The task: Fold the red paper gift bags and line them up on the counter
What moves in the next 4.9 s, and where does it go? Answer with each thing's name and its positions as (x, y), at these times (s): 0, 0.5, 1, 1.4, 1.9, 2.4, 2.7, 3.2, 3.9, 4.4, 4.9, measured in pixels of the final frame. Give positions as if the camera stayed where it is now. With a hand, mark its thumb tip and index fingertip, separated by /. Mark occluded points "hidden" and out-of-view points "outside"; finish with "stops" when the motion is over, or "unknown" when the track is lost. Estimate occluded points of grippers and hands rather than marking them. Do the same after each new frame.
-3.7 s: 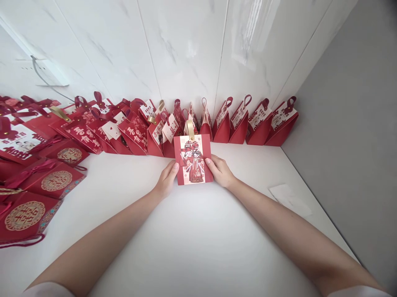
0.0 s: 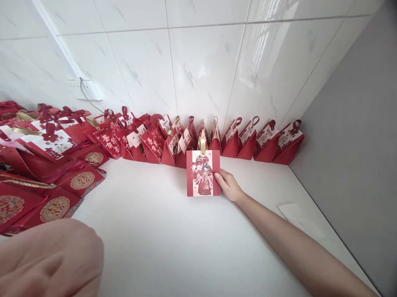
red gift bag with couple illustration and gold handle: (203, 173) (203, 173) (203, 173) (200, 171) (200, 171) (201, 172) (201, 172) (202, 171) (198, 181) stops
right hand: (215, 173)/(210, 177) (216, 173)/(209, 175) (217, 174)/(209, 176) (216, 176)/(209, 178) (214, 177)/(207, 175) (215, 176)/(207, 173) (215, 175)/(208, 174) (217, 173)/(212, 179) (205, 202)/(199, 189) (206, 199)/(193, 195) (202, 207)/(198, 184)

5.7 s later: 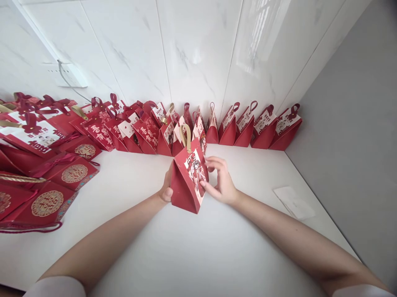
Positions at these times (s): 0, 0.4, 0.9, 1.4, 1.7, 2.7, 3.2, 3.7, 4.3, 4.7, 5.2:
red gift bag with couple illustration and gold handle: (190, 177) (198, 168) (196, 163) (193, 167) (193, 168) (182, 181) (184, 170) (191, 176) (203, 175) stops
left hand: (172, 190)/(192, 163) (182, 165)/(189, 157) (187, 161)/(192, 159) (180, 164)/(189, 168) (180, 163)/(187, 166) unknown
right hand: (202, 182)/(205, 167) (209, 165)/(204, 159) (209, 167)/(202, 163) (214, 170)/(209, 170) (214, 169)/(214, 172) (206, 186)/(202, 181) (209, 164)/(218, 153) (210, 169)/(209, 173) (223, 156)/(223, 137) (215, 159)/(221, 151) (214, 163)/(225, 157)

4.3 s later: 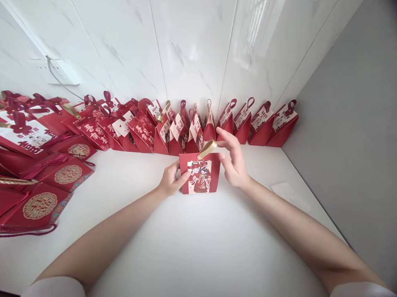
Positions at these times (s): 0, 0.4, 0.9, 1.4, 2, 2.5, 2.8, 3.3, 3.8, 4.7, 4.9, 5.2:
right hand: (220, 154)/(219, 135) (211, 157)/(217, 149) (211, 162)/(222, 156) (214, 161)/(220, 159) (219, 164)/(228, 159) (219, 159)/(222, 157) (216, 163)/(217, 166) (217, 166)/(214, 168) (205, 164)/(201, 157) (204, 172)/(194, 163) (204, 172)/(199, 155) (204, 171)/(199, 155)

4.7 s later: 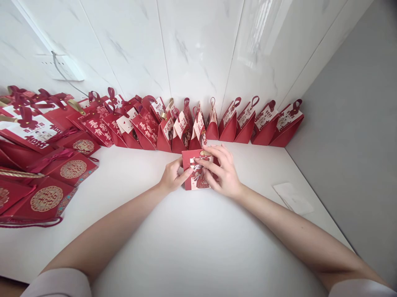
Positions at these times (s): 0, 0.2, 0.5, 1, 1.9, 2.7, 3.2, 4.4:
red gift bag with couple illustration and gold handle: (198, 170) (199, 170) (199, 170) (199, 171) (199, 170) (203, 175) (203, 178) (195, 177)
left hand: (191, 169)/(192, 160) (192, 169)/(193, 161) (191, 170)/(192, 161) (192, 170)/(192, 162) (192, 170)/(193, 162) (204, 163)/(204, 162) (200, 163)/(203, 164) (190, 195)/(193, 180)
right hand: (207, 169)/(198, 160) (207, 169)/(203, 152) (207, 169)/(203, 152) (209, 170)/(203, 154) (211, 168)/(204, 156) (211, 161)/(211, 150) (206, 165)/(208, 153) (217, 160)/(204, 166)

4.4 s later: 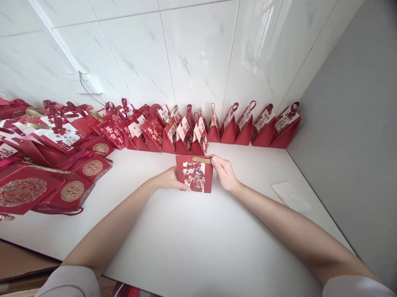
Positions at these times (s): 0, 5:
right hand: (213, 159)/(202, 164) (199, 177)/(196, 178)

